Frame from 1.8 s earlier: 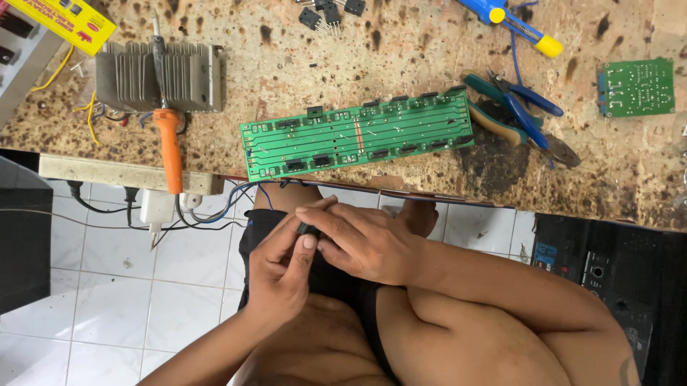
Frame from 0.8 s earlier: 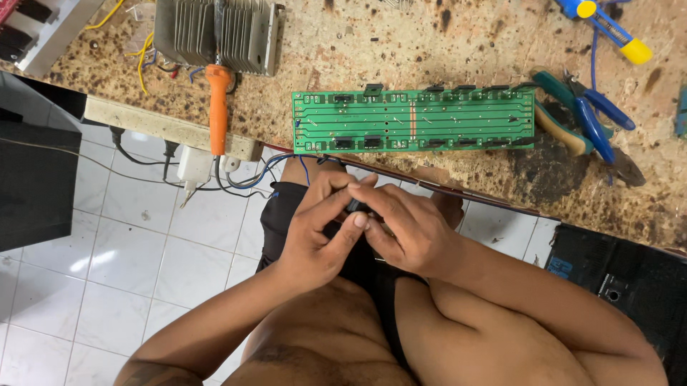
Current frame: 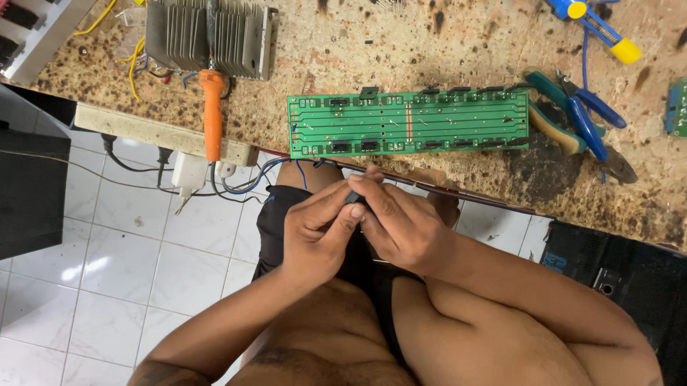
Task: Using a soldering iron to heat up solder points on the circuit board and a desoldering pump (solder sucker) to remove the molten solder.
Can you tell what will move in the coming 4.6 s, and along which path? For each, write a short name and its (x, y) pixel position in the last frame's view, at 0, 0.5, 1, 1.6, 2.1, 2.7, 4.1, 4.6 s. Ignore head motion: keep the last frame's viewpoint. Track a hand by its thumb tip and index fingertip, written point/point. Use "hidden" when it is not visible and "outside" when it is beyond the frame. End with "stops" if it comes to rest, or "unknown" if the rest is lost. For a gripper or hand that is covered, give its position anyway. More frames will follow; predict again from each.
black three-legged power transistor: (355, 198) (374, 184) (380, 187) (377, 191) (357, 174) (375, 170) stops
black three-legged power transistor: (352, 198) (371, 184) (377, 187) (375, 191) (355, 173) (372, 170) stops
blue-handled flush cutters: (584, 107) (584, 107) (584, 107) (584, 107) (587, 100) (598, 140) (397, 214) (394, 211)
left hand: (366, 204)/(367, 174) (371, 194)/(375, 158) (378, 199)/(383, 170) (377, 199)/(386, 184) (351, 183)/(372, 153) (363, 173)/(385, 155) (370, 176)/(385, 157) (367, 177)/(386, 160)
right hand: (359, 209)/(351, 179) (395, 198)/(374, 156) (390, 199)/(378, 165) (384, 202)/(368, 172) (580, 102)/(606, 73) (612, 142)/(597, 126) (396, 217)/(396, 208) (391, 214)/(395, 214)

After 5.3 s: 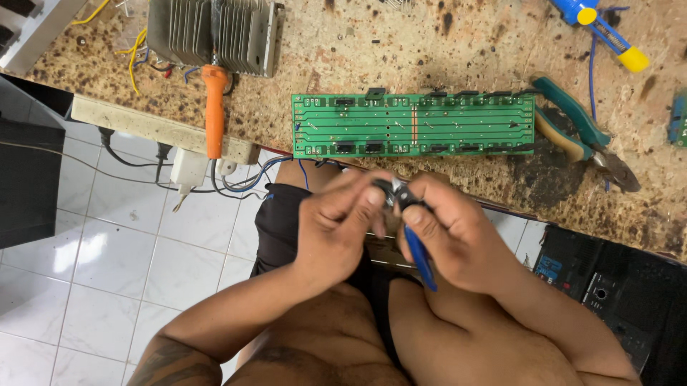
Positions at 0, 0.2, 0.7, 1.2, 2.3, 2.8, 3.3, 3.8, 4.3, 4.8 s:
black three-legged power transistor: (384, 192) (385, 191) (385, 182) (412, 201) (418, 200) (421, 195) (430, 192) (428, 194) (491, 174) (415, 115)
black three-legged power transistor: (382, 192) (383, 191) (382, 182) (408, 202) (391, 212) (400, 218) (382, 207) (382, 213) (314, 212) (258, 177)
blue-handled flush cutters: (411, 220) (431, 208) (529, 164) (603, 131) stops
left hand: (378, 195)/(396, 179) (373, 189)/(397, 171) (372, 196)/(396, 156) (401, 221)/(405, 168) (396, 212)/(396, 199) (400, 212)/(400, 205) (396, 212)/(383, 198) (397, 214)/(383, 206) (328, 213)/(316, 207) (273, 176)/(270, 178)
right hand: (410, 214)/(407, 224) (437, 203)/(422, 189) (603, 106)/(615, 75) (413, 213)/(419, 190) (423, 203)/(413, 188) (431, 198)/(413, 174) (446, 195)/(418, 173) (446, 197)/(416, 178) (511, 182)/(489, 161) (414, 123)/(421, 102)

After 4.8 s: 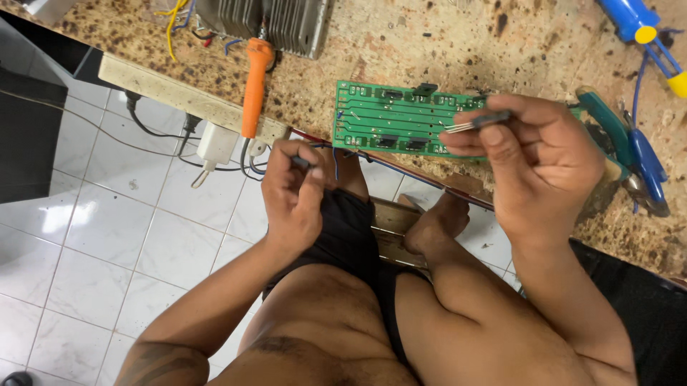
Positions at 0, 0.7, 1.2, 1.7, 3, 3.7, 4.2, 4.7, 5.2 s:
black three-legged power transistor: (489, 119) (375, 72) (372, 74) (369, 83) (361, 86) stops
black three-legged power transistor: (302, 163) (323, 119) (322, 119) (324, 120) (340, 150) (431, 192) (431, 181) (423, 194) (400, 220)
left hand: (317, 164)/(313, 166) (336, 110)/(335, 83) (335, 111)/(334, 83) (336, 113)/(336, 84) (338, 169)/(320, 105) (427, 208)/(434, 144) (424, 207)/(452, 149) (417, 219)/(443, 170) (392, 232)/(396, 239)
right hand: (485, 127)/(493, 106) (373, 78)/(377, 65) (371, 78)/(374, 70) (366, 79)/(367, 78) (342, 184)/(363, 146) (443, 191)/(439, 203) (482, 190)/(465, 185) (488, 177)/(478, 177) (407, 231)/(402, 210)

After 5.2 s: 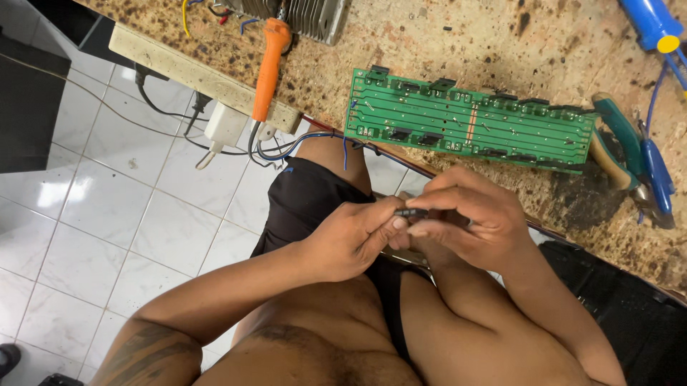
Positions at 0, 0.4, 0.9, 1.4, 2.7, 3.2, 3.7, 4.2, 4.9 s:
black three-legged power transistor: (409, 213) (554, 149) (399, 136) (387, 124) (375, 130) (367, 134) (366, 130) (377, 126) (377, 126)
left hand: (400, 225)/(402, 232) (380, 190)/(392, 185) (353, 143)/(360, 143) (352, 137)/(361, 147) (353, 137)/(363, 150) (353, 141)/(357, 159) (350, 140)/(349, 160) (365, 230)/(361, 194) (418, 250)/(419, 263)
right hand: (415, 224)/(412, 203) (538, 154)/(550, 140) (400, 136)/(399, 127) (385, 126)/(386, 115) (373, 128)/(374, 122) (367, 126)/(363, 121) (369, 129)/(367, 113) (386, 207)/(371, 212) (396, 270)/(411, 267)

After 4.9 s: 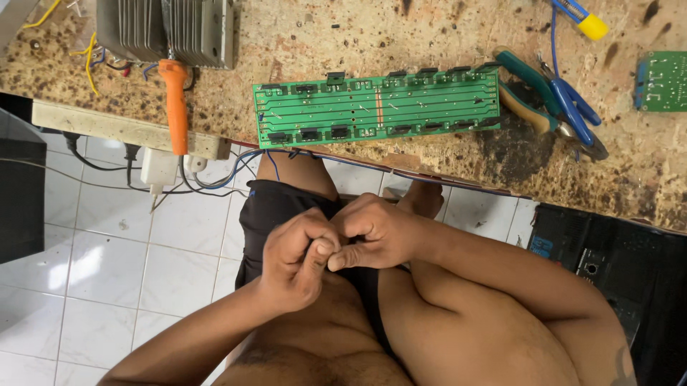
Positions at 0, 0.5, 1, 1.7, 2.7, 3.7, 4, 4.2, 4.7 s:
orange-handled soldering iron: (172, 72) (172, 72) (172, 72) (172, 72) (172, 72) (82, 127) (180, 176) (340, 197) (487, 188)
left hand: (323, 236)/(338, 249) (274, 202)/(291, 216) (295, 208)/(304, 208) (252, 140)/(259, 115) (126, 174)/(125, 163) (111, 158)/(120, 170) (196, 213)/(207, 195) (325, 256)/(342, 199) (435, 260)/(436, 192)
right hand: (324, 261)/(344, 256) (415, 203)/(402, 215) (608, 182)/(569, 160) (530, 100)/(519, 83) (561, 111)/(557, 93) unknown

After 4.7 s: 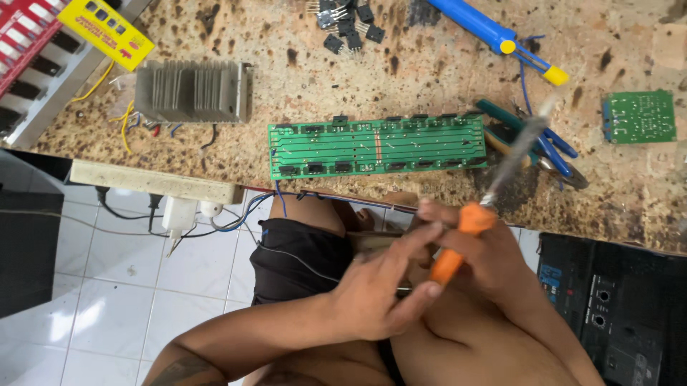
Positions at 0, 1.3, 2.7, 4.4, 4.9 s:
long green circuit board: (378, 146) (382, 139) (387, 134) stops
orange-handled soldering iron: (476, 220) (544, 170) (683, 244) hidden hidden
left hand: (434, 288)/(430, 225) (278, 170)/(278, 152) (247, 173)/(238, 150) unknown
right hand: (432, 256)/(426, 236) (474, 180)/(507, 178) (612, 253)/(628, 250) outside outside

